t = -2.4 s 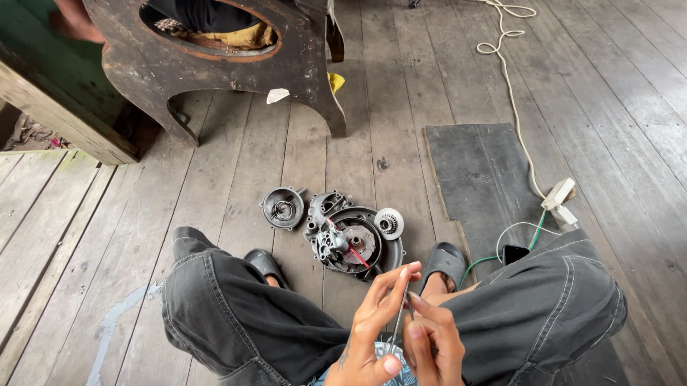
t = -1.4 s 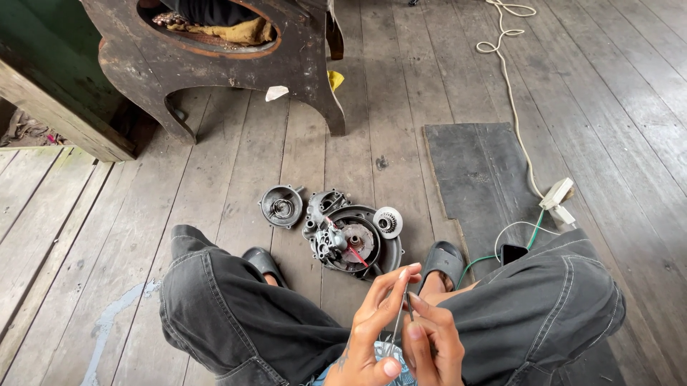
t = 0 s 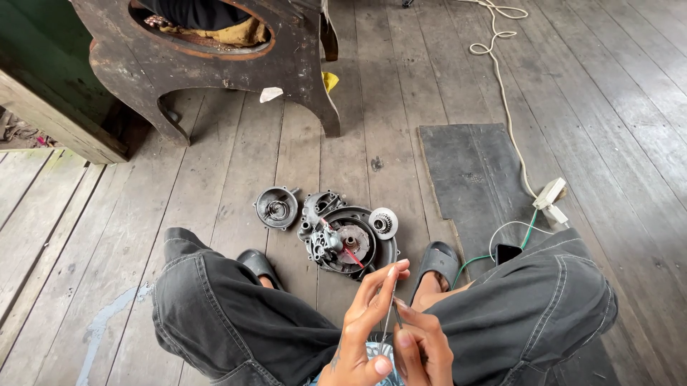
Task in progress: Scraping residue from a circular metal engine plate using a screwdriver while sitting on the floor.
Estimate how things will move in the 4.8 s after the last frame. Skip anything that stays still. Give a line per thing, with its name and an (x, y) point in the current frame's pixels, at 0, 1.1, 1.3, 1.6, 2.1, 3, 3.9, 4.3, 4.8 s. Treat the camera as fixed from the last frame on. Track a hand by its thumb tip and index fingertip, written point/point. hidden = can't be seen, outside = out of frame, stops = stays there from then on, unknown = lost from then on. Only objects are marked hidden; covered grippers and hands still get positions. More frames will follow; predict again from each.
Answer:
left hand: (382, 360)/(396, 269) (386, 362)/(400, 269) (384, 357)/(395, 269) (386, 361)/(399, 270) (385, 358)/(398, 269) (386, 357)/(398, 269) (387, 356)/(396, 267) (385, 354)/(394, 265) (377, 358)/(376, 258)

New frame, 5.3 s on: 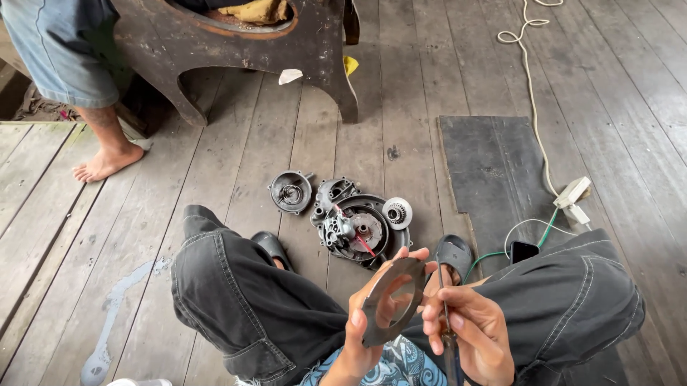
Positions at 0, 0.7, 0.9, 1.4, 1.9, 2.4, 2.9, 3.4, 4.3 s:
flat metal ring plate: (394, 300) (402, 306) (411, 305) (433, 306) (423, 293) (427, 294) (434, 273) (447, 280) (445, 293)
blue-handled screwdriver: (449, 335) (492, 326) (500, 335) (534, 362) (504, 356) (436, 321) (467, 315) (509, 319) (522, 336)
left hand: (358, 309)/(407, 251) (366, 314)/(405, 295) (372, 314)/(418, 288) (404, 305)/(407, 301) (390, 277)/(383, 280) (400, 271)/(392, 271) (398, 262)/(394, 261) (369, 256)/(376, 286) (394, 265)/(400, 248)
right hand: (452, 317)/(441, 291) (474, 315)/(444, 295) (479, 321)/(447, 304) (517, 341)/(470, 326) (488, 332)/(448, 321) (458, 340)/(423, 322) (455, 288)/(430, 277) (494, 291)/(460, 285) (503, 307)/(472, 297)

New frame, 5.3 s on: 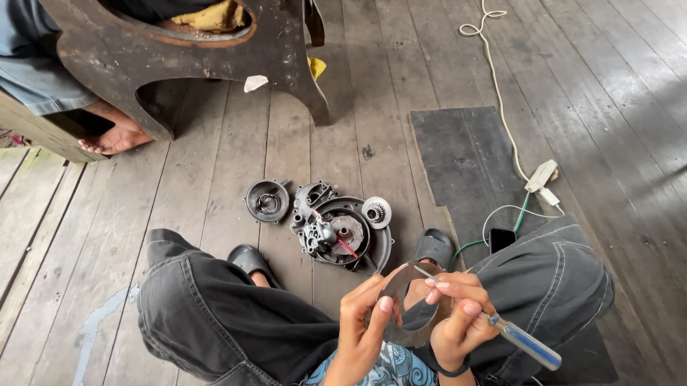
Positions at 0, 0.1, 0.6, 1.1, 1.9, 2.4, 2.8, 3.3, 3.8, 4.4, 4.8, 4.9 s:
flat metal ring plate: (413, 303) (413, 303) (411, 302) (404, 303) (405, 309) (403, 310) (399, 309) (401, 311) (402, 310) (406, 314) (409, 314) (412, 316)
blue-handled screwdriver: (496, 321) (498, 320) (496, 327) (489, 328) (494, 331) (496, 336) (493, 334) (492, 334) (485, 330) (508, 334) (514, 340) (519, 341)
left hand: (387, 295)/(409, 265) (386, 294)/(407, 265) (385, 299)/(402, 284) (387, 303)/(396, 272) (394, 306)/(406, 277) (391, 308)/(404, 278) (387, 306)/(401, 278) (387, 308)/(399, 278) (393, 315)/(403, 282) (399, 319)/(412, 293) (399, 323)/(418, 287) (399, 330)/(425, 282)
right hand: (475, 302)/(442, 289) (473, 301)/(440, 291) (469, 307)/(439, 296) (457, 309)/(427, 300) (477, 319)/(443, 305) (477, 320)/(439, 308) (471, 316)/(434, 307) (472, 318)/(435, 308) (459, 314)/(425, 310) (487, 325)/(448, 312) (497, 334)/(456, 314) (502, 336)/(463, 315)

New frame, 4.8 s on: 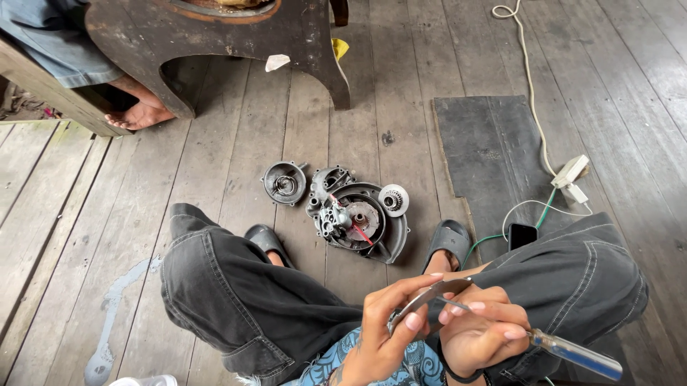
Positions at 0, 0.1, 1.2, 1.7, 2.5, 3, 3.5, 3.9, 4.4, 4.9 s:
blue-handled screwdriver: (536, 338) (541, 339) (531, 332) (534, 336) (527, 329) (528, 329) (526, 327) (522, 328) stops
left hand: (418, 312)/(439, 277) (418, 319)/(446, 273) (416, 319)/(442, 262) (410, 318)/(434, 264) (407, 316)/(451, 296) (409, 316)/(447, 286) (408, 315)/(447, 296) (406, 315)/(447, 296) (406, 315)/(445, 293) (406, 315)/(441, 276)
right hand: (518, 330)/(475, 307) (524, 333)/(483, 309) (514, 321)/(467, 303) (522, 328)/(473, 308) (511, 319)/(461, 309) (511, 319)/(461, 308) (508, 316)/(459, 307) (506, 316)/(458, 306) stops

